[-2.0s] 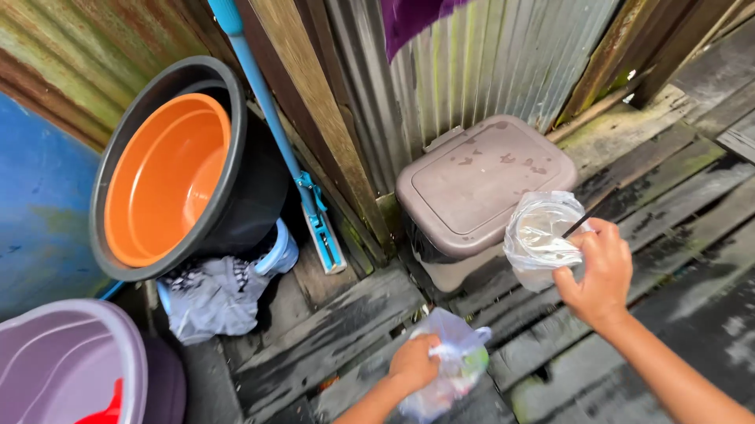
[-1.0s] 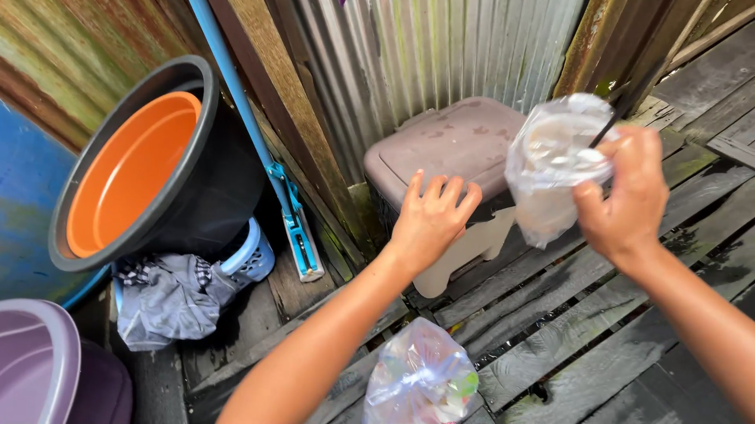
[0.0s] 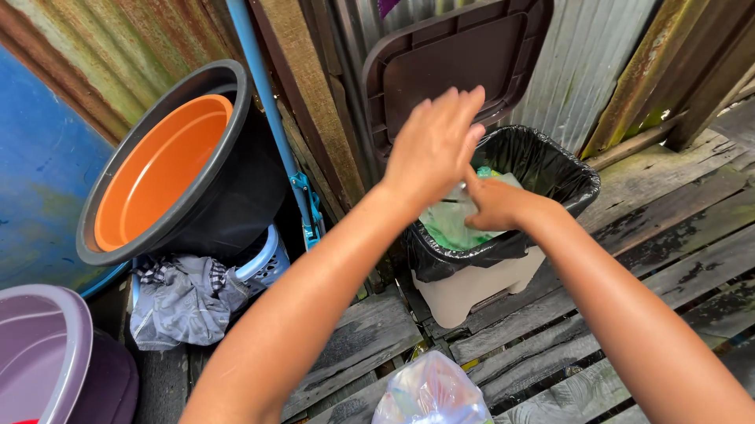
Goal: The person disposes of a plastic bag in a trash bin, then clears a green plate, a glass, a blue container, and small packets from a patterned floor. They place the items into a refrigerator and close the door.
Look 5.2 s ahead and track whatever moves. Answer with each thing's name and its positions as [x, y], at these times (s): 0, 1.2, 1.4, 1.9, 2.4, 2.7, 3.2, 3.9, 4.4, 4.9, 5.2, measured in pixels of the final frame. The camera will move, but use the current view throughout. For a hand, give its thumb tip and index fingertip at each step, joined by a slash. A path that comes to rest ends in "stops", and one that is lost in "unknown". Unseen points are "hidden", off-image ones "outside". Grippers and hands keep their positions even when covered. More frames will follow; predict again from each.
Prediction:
tied plastic bag of rubbish: [432, 395] [432, 395] [428, 409] [339, 293] [321, 329] [327, 285] [482, 152] [496, 190] [490, 203] [482, 201] [481, 209]
trash bin's brown hinged lid: [458, 68] [461, 91] [461, 91] [487, 101] [488, 109] [461, 83] stops
left hand: [481, 129]/[480, 93] outside/[470, 375] [413, 419]/[431, 402] [295, 242]/[296, 222] [284, 288]/[297, 263] [276, 219]/[286, 199] [454, 94]/[484, 64] [473, 228]/[478, 185] [481, 201]/[463, 210] [468, 207]/[457, 213] [466, 204]/[456, 214]
right hand: [462, 223]/[457, 176] [483, 193]/[461, 173] [448, 208]/[428, 180] [463, 142]/[463, 133] [474, 144]/[473, 137] [467, 97]/[450, 62] [511, 29]/[496, 18] [491, 220]/[485, 203] [482, 230]/[481, 223] [486, 222]/[478, 201] [494, 230]/[478, 211]

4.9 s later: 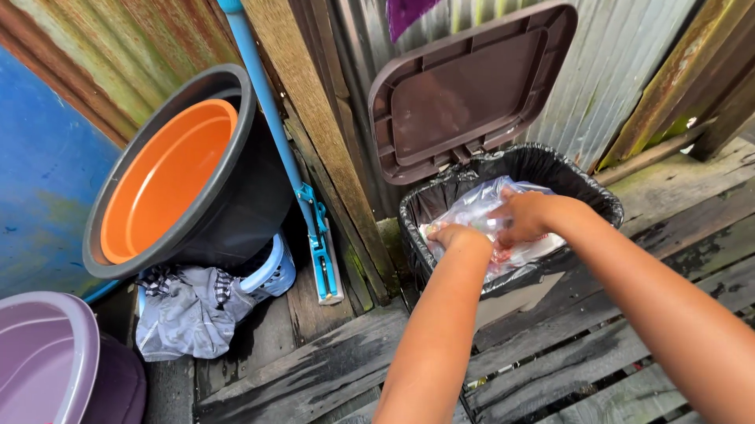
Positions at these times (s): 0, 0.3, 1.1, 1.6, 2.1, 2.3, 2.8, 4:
tied plastic bag of rubbish: [493, 224] [492, 231] [496, 237] [501, 247] hidden hidden hidden hidden
trash bin's brown hinged lid: [470, 91] [470, 91] [420, 122] [513, 119] [511, 213] [511, 210] [509, 208] [514, 245]
left hand: [478, 230]/[466, 234] [476, 226]/[464, 233] [491, 134]/[527, 107] [483, 127]/[491, 97] [528, 312]/[502, 251] [530, 312]/[501, 251] [439, 274]/[425, 270] [432, 320]/[418, 296]
right hand: [496, 244]/[489, 220] [504, 252]/[488, 229] [500, 254]/[482, 219] [545, 208]/[527, 190] [484, 222]/[476, 196] [481, 218]/[475, 194] [617, 197]/[630, 217] [451, 254]/[458, 216]

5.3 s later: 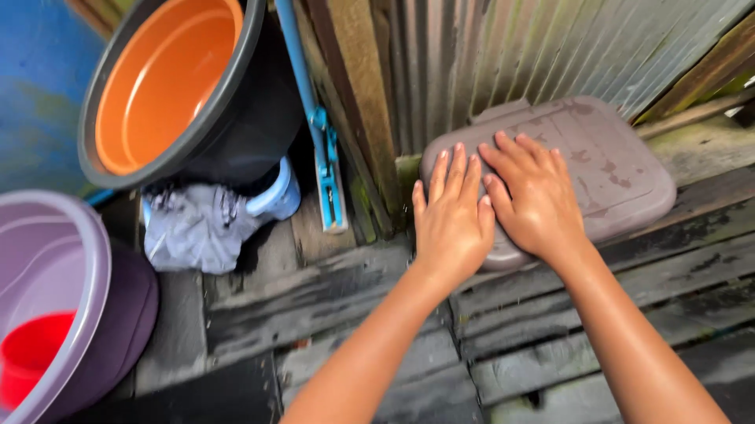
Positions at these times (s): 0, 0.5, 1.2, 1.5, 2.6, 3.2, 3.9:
trash bin's brown hinged lid: [549, 177] [546, 143] hidden hidden hidden hidden hidden
left hand: [487, 202]/[478, 160] [259, 154]/[270, 118] unknown
right hand: [492, 176]/[485, 147] [319, 114]/[321, 95] unknown

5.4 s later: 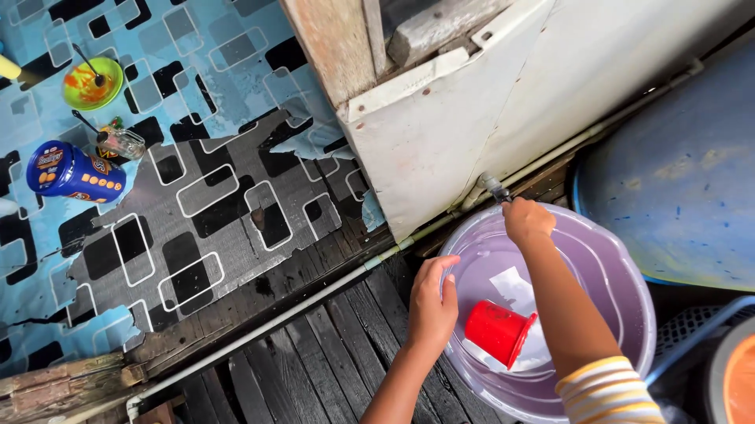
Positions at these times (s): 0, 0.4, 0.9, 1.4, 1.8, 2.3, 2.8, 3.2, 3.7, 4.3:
left hand: [446, 278]/[457, 260] [399, 288]/[409, 261] outside outside outside outside outside outside outside outside
right hand: [503, 204]/[517, 216] [446, 265]/[450, 251] [112, 243]/[126, 207] outside outside outside outside outside outside outside

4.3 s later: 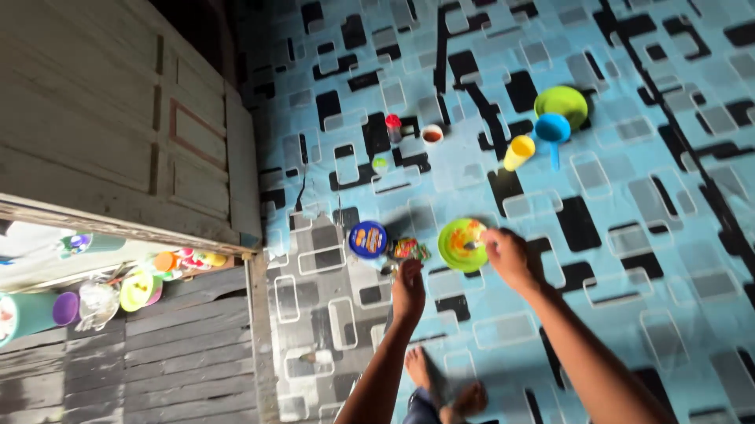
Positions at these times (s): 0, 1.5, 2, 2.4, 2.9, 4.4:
dirty green plate with spoon: [465, 244] [467, 238] [466, 237] [452, 220] [360, 239] [212, 365]
left hand: [416, 269]/[419, 259] [443, 250]/[439, 245] [449, 252]/[444, 247] [437, 244]/[430, 237] [351, 271]/[340, 264] [230, 384]/[222, 391]
right hand: [488, 243]/[482, 237] [498, 246]/[494, 238] [491, 240]/[490, 233] [479, 220]/[478, 212] [388, 232]/[386, 225] [220, 342]/[216, 337]

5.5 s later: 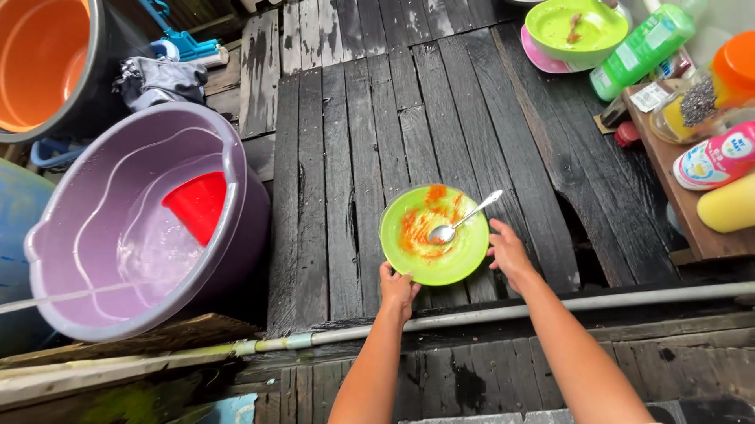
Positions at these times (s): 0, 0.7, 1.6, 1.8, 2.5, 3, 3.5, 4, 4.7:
left hand: [410, 275]/[394, 261] [410, 273]/[388, 252] [565, 358]/[568, 312] outside/[659, 401] outside outside outside outside outside
right hand: [492, 235]/[491, 223] [481, 222]/[482, 205] [667, 420]/[663, 371] outside outside outside outside outside outside

